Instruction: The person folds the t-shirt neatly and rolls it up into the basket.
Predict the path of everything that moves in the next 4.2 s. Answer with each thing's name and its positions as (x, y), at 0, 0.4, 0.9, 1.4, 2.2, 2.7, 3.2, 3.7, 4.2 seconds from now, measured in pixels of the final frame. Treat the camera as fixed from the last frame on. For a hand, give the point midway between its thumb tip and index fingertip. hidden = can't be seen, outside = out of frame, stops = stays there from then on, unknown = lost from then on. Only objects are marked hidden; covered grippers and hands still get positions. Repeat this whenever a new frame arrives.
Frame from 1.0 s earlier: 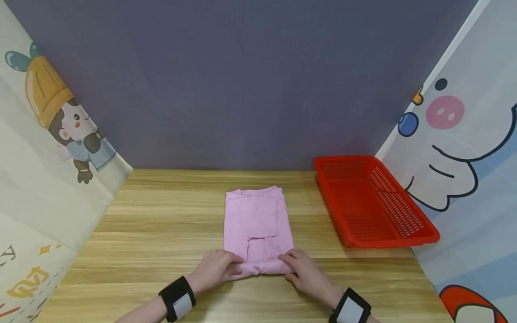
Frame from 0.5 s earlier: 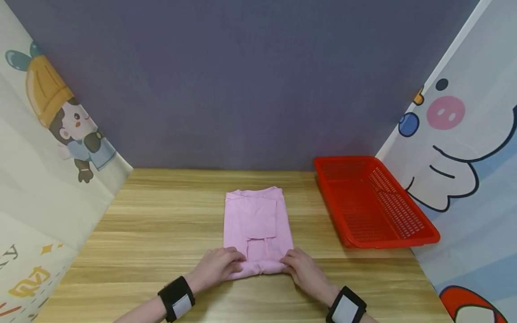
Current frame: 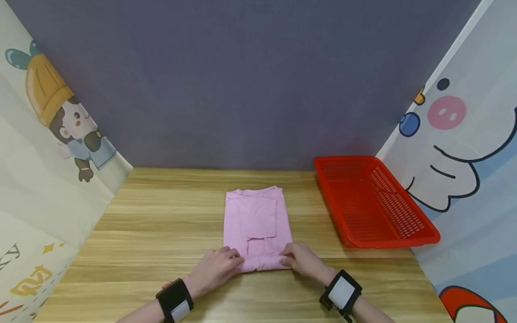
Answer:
pink t-shirt: (258, 230) (257, 227) (257, 226) (257, 225) (256, 223) stops
left hand: (244, 270) (242, 261) (242, 259) (247, 265) (244, 251) (240, 250) (237, 250) (241, 244) (243, 246)
right hand: (282, 264) (279, 261) (277, 258) (278, 255) (275, 252) (275, 251) (276, 247) stops

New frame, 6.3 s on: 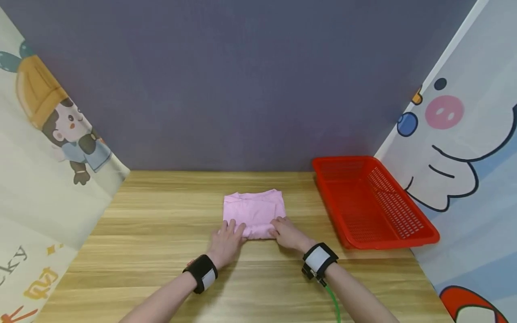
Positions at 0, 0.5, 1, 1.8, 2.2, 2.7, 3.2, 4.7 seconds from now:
left hand: (246, 235) (246, 230) (246, 229) (247, 222) (247, 221) (248, 223) (248, 223) (247, 228)
right hand: (274, 234) (269, 230) (268, 227) (266, 223) (266, 220) (266, 225) stops

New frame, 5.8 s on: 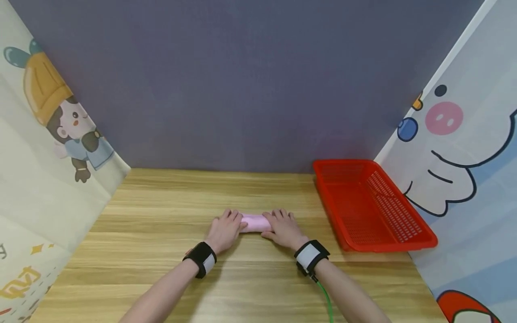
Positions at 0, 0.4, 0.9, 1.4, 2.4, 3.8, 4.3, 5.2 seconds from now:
pink t-shirt: (255, 223) (254, 223) (254, 222) (255, 223) (254, 228) (261, 237) (272, 232) (305, 205)
left hand: (245, 223) (246, 220) (245, 225) (245, 220) (247, 229) (262, 249) (270, 244) (259, 246)
right hand: (264, 226) (263, 224) (263, 224) (264, 225) (264, 231) (270, 221) (269, 219) (301, 193)

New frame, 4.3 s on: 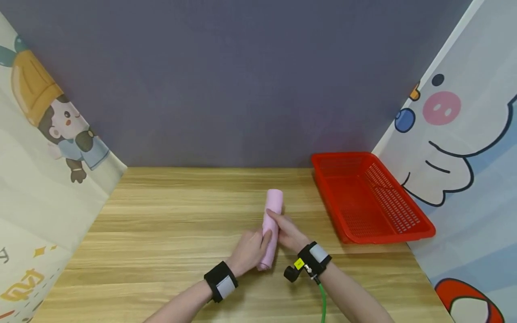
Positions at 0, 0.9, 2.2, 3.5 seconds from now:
pink t-shirt: (271, 228) (303, 200) (343, 195) hidden
left hand: (269, 240) (258, 242) (258, 243) unknown
right hand: (267, 214) (299, 188) (339, 187) unknown

